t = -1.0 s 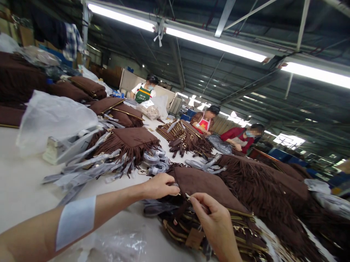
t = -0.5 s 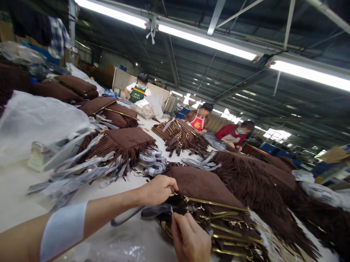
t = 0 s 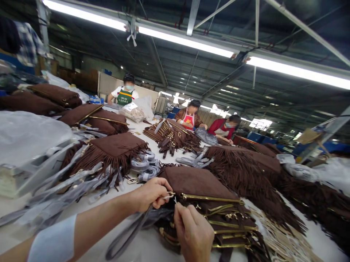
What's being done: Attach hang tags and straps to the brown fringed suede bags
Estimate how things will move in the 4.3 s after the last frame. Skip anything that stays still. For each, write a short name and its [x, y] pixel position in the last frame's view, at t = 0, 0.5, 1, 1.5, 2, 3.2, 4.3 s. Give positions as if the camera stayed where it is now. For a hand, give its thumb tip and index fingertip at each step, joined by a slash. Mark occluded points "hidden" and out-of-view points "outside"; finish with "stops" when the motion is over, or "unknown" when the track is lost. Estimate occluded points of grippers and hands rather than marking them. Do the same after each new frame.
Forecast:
plastic-wrapped wrist strap: [130, 234] [132, 229] [133, 231] [135, 228] [137, 230] [132, 231] [122, 209]
left hand: [168, 196]/[170, 191] [167, 196]/[170, 193] [167, 198]/[170, 194] [162, 199]/[169, 195] [162, 201]/[170, 197] [162, 204]/[170, 199] [169, 201]/[171, 208]

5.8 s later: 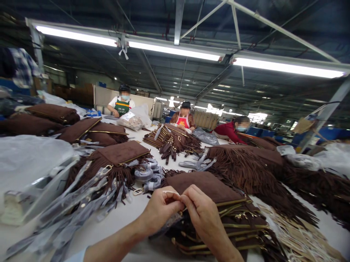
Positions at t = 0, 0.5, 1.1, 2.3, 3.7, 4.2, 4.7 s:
brown fringed suede bag: [205, 188] [205, 188] [205, 188] [208, 186] [21, 157] [13, 180] outside
brown paper hang tag: hidden hidden [180, 193] [141, 169] outside outside hidden
plastic-wrapped wrist strap: [160, 231] [160, 231] [162, 231] [149, 222] outside outside hidden
left hand: [184, 204]/[183, 207] [177, 200]/[175, 202] [172, 196]/[171, 190] [142, 168]/[147, 166] outside outside outside
right hand: [183, 194]/[185, 206] [183, 191]/[188, 202] [183, 193]/[186, 186] [197, 201]/[187, 191] [31, 139]/[24, 145] [10, 147]/[9, 153] [62, 119]/[67, 117]

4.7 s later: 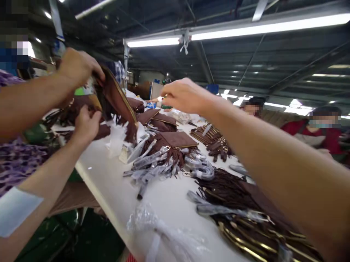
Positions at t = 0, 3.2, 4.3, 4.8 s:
coiled plastic-wrapped shoulder strap: [202, 171] [222, 166] [216, 164] hidden
left hand: [110, 122]/[105, 112] [209, 160]/[205, 161] [194, 158]/[194, 158] [229, 177]/[229, 185]
right hand: [166, 105]/[165, 104] [228, 181]/[222, 183] [242, 201]/[237, 200] [258, 181]/[248, 183]

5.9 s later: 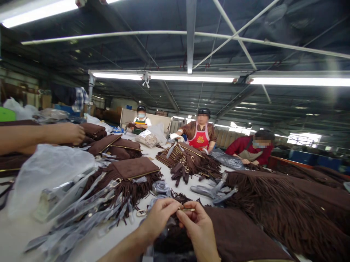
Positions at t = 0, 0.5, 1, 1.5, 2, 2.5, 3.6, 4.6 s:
coiled plastic-wrapped shoulder strap: hidden outside outside outside outside [221, 229] [204, 219] hidden
brown fringed suede bag: [238, 233] [238, 233] [238, 233] [242, 237] [222, 241] [224, 235] [214, 229] [215, 226]
left hand: [179, 207]/[182, 213] [195, 194]/[194, 205] [220, 188]/[225, 197] [210, 221]/[210, 226] [177, 219]/[184, 228] [185, 217]/[203, 205] [182, 218]/[185, 206] [184, 214]/[187, 206]
right hand: [177, 209]/[183, 207] [193, 206]/[187, 200] [293, 221]/[277, 216] outside [291, 260]/[282, 256] [237, 196]/[231, 194] [205, 221]/[200, 228] [194, 217]/[191, 222]

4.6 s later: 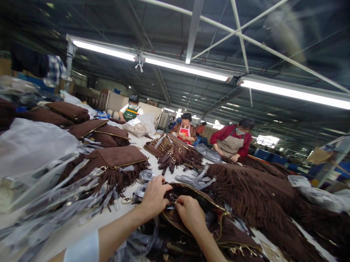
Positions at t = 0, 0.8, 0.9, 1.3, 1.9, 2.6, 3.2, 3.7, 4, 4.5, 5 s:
brown fringed suede bag: [197, 211] [199, 211] [198, 215] [201, 216] [203, 216] [202, 220] [200, 218] [193, 216] [194, 212] [188, 210] [189, 209]
left hand: [169, 201]/[173, 194] [171, 194]/[172, 196] [173, 192]/[175, 194] [179, 193]/[180, 192] [184, 198]/[182, 194] [184, 201]/[183, 205] [173, 199]/[180, 200] [152, 207]/[153, 209] [147, 201]/[151, 201] [146, 188]/[155, 188] [244, 255]/[243, 254]
right hand: [178, 204]/[175, 208] [177, 197]/[175, 196] unknown

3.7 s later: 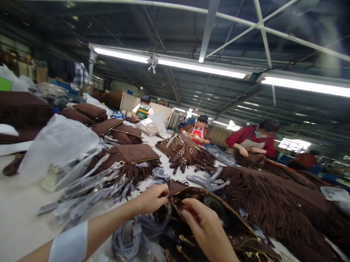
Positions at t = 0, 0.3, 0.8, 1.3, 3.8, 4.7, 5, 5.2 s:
brown fringed suede bag: [207, 213] [208, 209] [202, 208] [203, 206] [219, 210] [211, 214] [206, 211] [204, 209]
plastic-wrapped wrist strap: hidden hidden hidden outside hidden [130, 211] stops
left hand: [166, 201]/[168, 202] [162, 194]/[166, 195] [160, 183]/[168, 184] [261, 258]/[261, 257] [192, 194]/[198, 192] outside [173, 230]/[177, 229] [172, 200]/[170, 206]
right hand: [185, 214]/[181, 208] [191, 225]/[185, 219] outside/[254, 254] [290, 260]/[281, 261] unknown

